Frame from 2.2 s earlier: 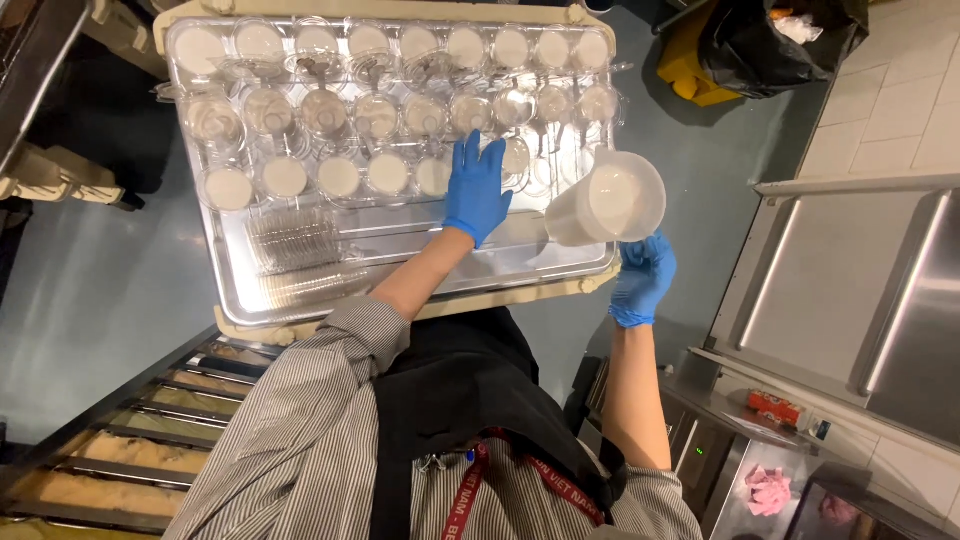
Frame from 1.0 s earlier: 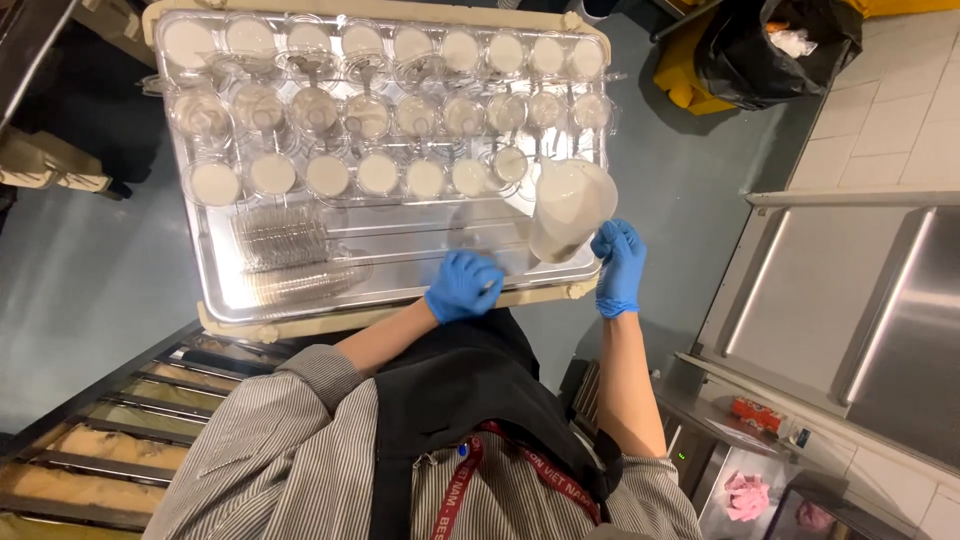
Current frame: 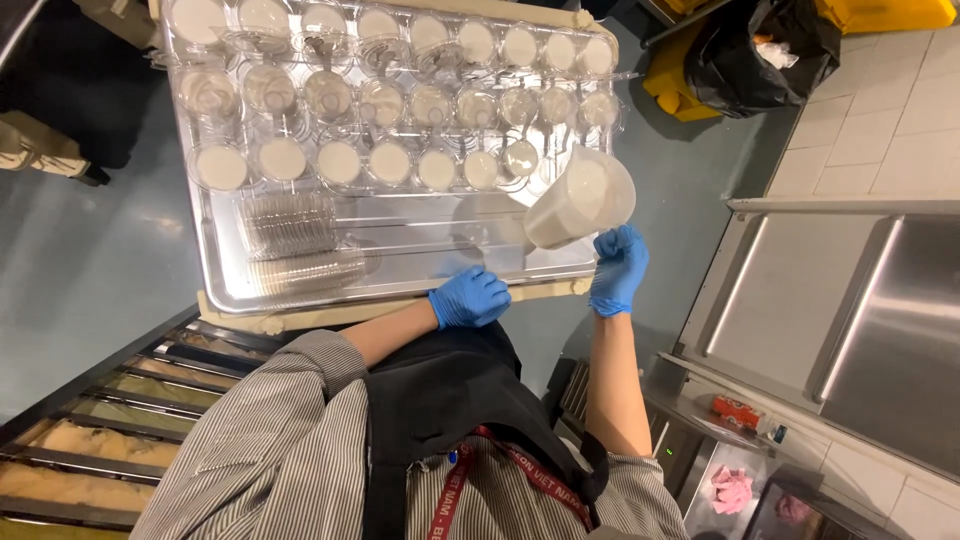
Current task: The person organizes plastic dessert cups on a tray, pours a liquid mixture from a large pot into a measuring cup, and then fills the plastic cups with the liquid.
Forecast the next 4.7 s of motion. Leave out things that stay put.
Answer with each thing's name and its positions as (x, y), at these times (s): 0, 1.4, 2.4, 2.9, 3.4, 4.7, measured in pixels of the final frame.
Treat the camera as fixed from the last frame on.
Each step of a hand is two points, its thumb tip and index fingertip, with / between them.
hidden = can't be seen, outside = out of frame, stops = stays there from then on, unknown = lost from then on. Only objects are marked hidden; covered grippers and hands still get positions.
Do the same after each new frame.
translucent plastic measuring jug: (582, 199) (608, 229) (609, 231) (609, 232) (609, 232) (625, 222)
right hand: (624, 229)/(623, 250) (645, 247)/(638, 262) (646, 247)/(634, 261) (646, 247)/(635, 264) (646, 249)/(638, 268) (664, 233)/(654, 250)

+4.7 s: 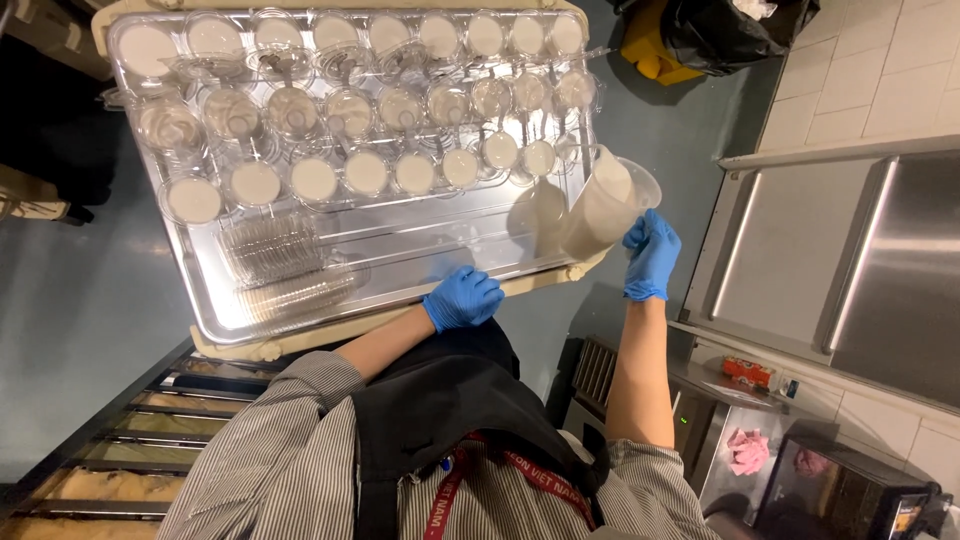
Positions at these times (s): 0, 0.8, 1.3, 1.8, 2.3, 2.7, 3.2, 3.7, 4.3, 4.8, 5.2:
translucent plastic measuring jug: (612, 204) (611, 207) (613, 207) (612, 206) (616, 201) (621, 209) (626, 217) (622, 221) (614, 219) (597, 223) (597, 223)
stack of clear plastic lidded cups: (282, 264) (282, 264) (282, 264) (282, 264) (282, 264) (282, 264) (282, 264) (282, 264) (282, 264) (282, 264) (302, 265)
left hand: (495, 300)/(492, 296) (494, 300)/(492, 295) (493, 300)/(493, 294) (493, 301)/(494, 294) (494, 299)/(495, 291) (517, 258)/(517, 244) (523, 175)/(536, 170) (537, 177)/(556, 170) (540, 192)/(553, 185) (212, 253)/(199, 270) (292, 311)/(267, 279)
right hand: (652, 211)/(644, 230) (653, 208)/(639, 222) (654, 208)/(640, 221) (653, 206)/(641, 219) (653, 217)/(644, 231) (640, 244)/(634, 253) (634, 255)/(623, 264) (627, 259)/(616, 264) (620, 260)/(607, 262) (556, 291)/(563, 282) (337, 312)/(343, 265)

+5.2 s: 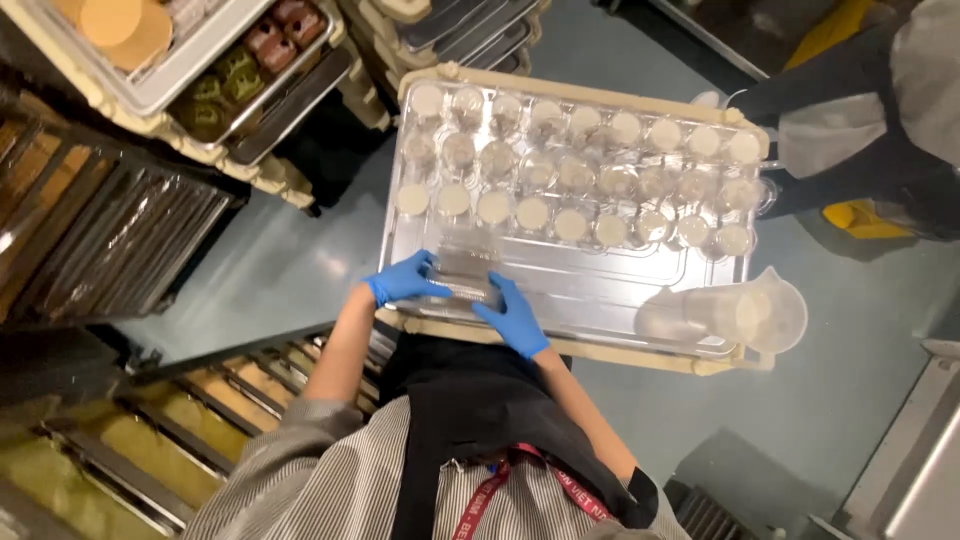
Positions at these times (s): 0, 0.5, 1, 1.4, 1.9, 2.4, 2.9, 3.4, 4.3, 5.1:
stack of clear plastic lidded cups: (463, 270) (569, 304) (605, 330) (554, 285) (546, 284) (539, 285) (532, 268) (533, 267) (551, 283) (548, 284)
clear plastic lidded cup: hidden hidden hidden (554, 267) (403, 226) (407, 238) (399, 233) stops
clear plastic lidded cup: hidden hidden hidden hidden hidden hidden hidden (489, 269) (440, 234) (440, 233)
left hand: (450, 293)/(438, 268) (548, 324)/(571, 300) (584, 329)/(600, 319) (526, 288)/(525, 274) (402, 225)/(397, 219) (390, 241)/(385, 236) (487, 271)/(490, 259) (475, 256)/(473, 246) (455, 265)/(452, 231) (508, 284)/(515, 271)
right hand: (478, 309)/(495, 276) (552, 324)/(576, 306) (588, 344)/(597, 322) (551, 313)/(559, 300) (545, 315)/(540, 308) (534, 309)/(537, 277) (524, 285)/(531, 261) (524, 288)/(535, 260) (542, 299)/(545, 272) (538, 302)/(548, 274)

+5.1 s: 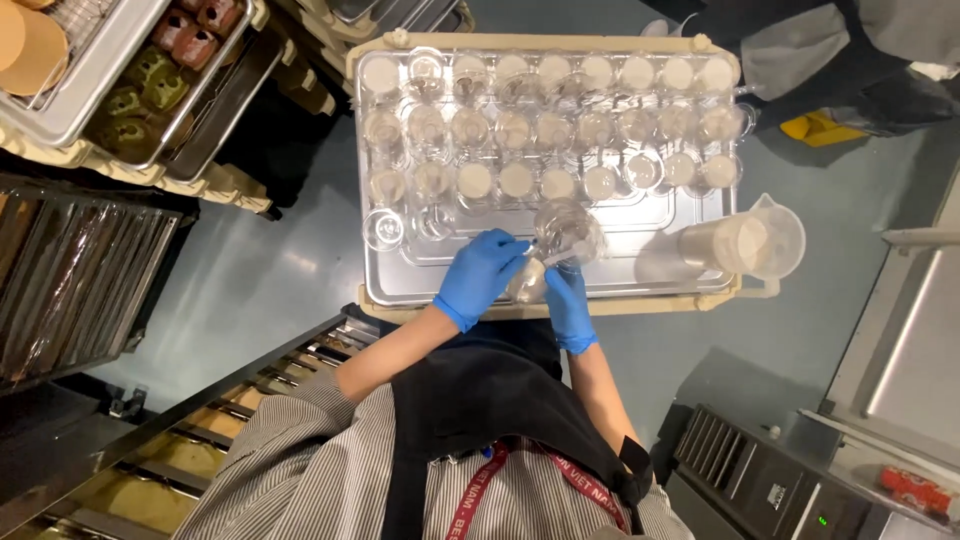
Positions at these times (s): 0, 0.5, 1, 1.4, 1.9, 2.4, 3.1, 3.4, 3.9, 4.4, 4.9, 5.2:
stack of clear plastic lidded cups: (552, 252) (555, 251) (583, 259) (578, 261) (567, 258) (613, 265) (618, 261) (613, 261) (631, 271) (643, 274) (638, 269) (629, 269)
clear plastic lidded cup: hidden (533, 265) (486, 227) (476, 222) (472, 236) stops
clear plastic lidded cup: hidden hidden hidden hidden hidden hidden hidden (583, 275) (570, 236) (551, 227) (547, 223) (540, 230)
left hand: (521, 264)/(526, 249) (521, 256)/(512, 244) (475, 219)/(466, 219) (475, 215)/(459, 212) (543, 264)/(545, 257) (520, 217)/(518, 216) (597, 271)/(596, 261) (588, 267)/(588, 258) (577, 234)/(572, 229) (553, 223)/(540, 221) (567, 235)/(563, 232) (612, 282)/(621, 271)
right hand: (549, 274)/(552, 243) (557, 274)/(554, 248) (592, 274)/(577, 248) (584, 277)/(573, 247) (572, 275)/(571, 246) (613, 280)/(600, 265) (614, 278)/(616, 253) (613, 279)/(615, 252) (636, 286)/(630, 264) (650, 289)/(642, 266) (645, 283)/(640, 266) (633, 282)/(628, 261)

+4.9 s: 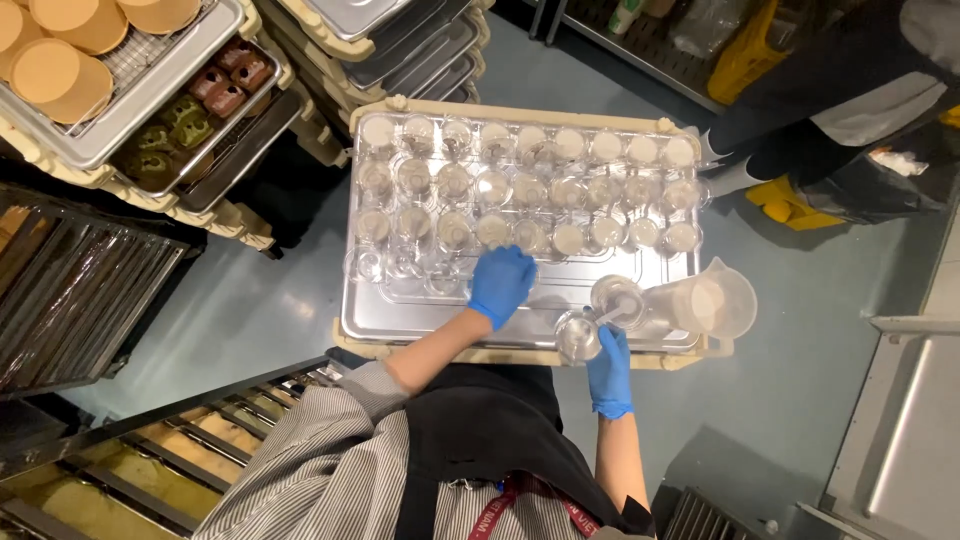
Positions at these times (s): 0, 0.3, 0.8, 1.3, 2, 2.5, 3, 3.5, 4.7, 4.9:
stack of clear plastic lidded cups: (598, 316) (589, 315) (593, 321) (620, 335) (619, 330) (618, 333) (641, 357) (641, 342) (643, 358) (642, 358)
clear plastic lidded cup: hidden hidden (578, 330) (562, 279) (544, 280) stops
clear plastic lidded cup: hidden hidden hidden hidden hidden (598, 334) (596, 280) (577, 291) stops
left hand: (531, 277)/(528, 275) (566, 323)/(576, 313) (576, 323)/(574, 315) (568, 270)/(563, 269) (605, 339)/(611, 327) (608, 312)/(601, 305) (593, 269)/(594, 261) (639, 326)/(621, 323) (638, 274)/(627, 264) (666, 302)/(649, 289)
right hand: (603, 330)/(601, 314) (591, 327)/(590, 308) (599, 334)/(593, 314) (627, 347)/(618, 325) (624, 341)/(617, 323) (626, 345)/(621, 326) (651, 362)/(638, 343) (649, 349)/(638, 333) (649, 370)/(642, 351) (649, 371)/(645, 348)

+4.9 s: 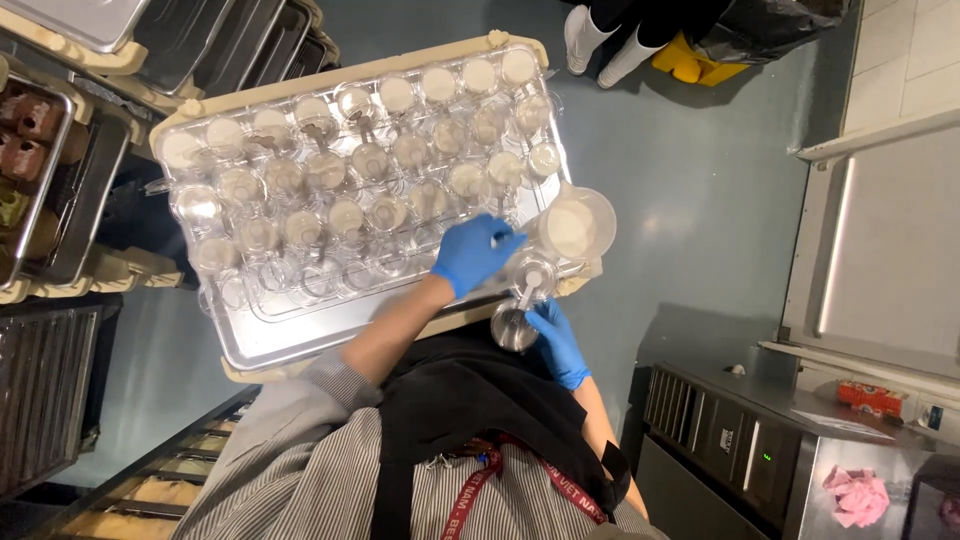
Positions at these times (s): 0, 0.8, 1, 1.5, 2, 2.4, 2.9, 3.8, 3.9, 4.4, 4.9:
translucent plastic measuring jug: (573, 226) (581, 227) (584, 226) (601, 247) (559, 257) (557, 267) (551, 275) (549, 276) (550, 276) (546, 280) (545, 283)
stack of clear plastic lidded cups: (523, 300) (496, 272) (512, 253) (406, 284) (314, 335) (376, 329) (368, 331) stops
left hand: (519, 243)/(506, 232) (481, 296)/(488, 270) (498, 278)/(498, 249) (381, 309)/(393, 289) (281, 349)/(300, 317) (355, 354)/(374, 317) (348, 351)/(390, 337) (349, 350)/(394, 332) (350, 350)/(394, 332) (359, 345)/(393, 337) (350, 351)/(387, 335)
right hand: (529, 313)/(528, 287) (605, 263)/(601, 264) (610, 260)/(596, 265) (641, 273)/(636, 294) (615, 284)/(599, 269) (608, 292)/(600, 317) (597, 284)/(588, 311) (591, 269)/(581, 295) (591, 268)/(581, 294) (585, 269)/(576, 294) (583, 271)/(575, 295)

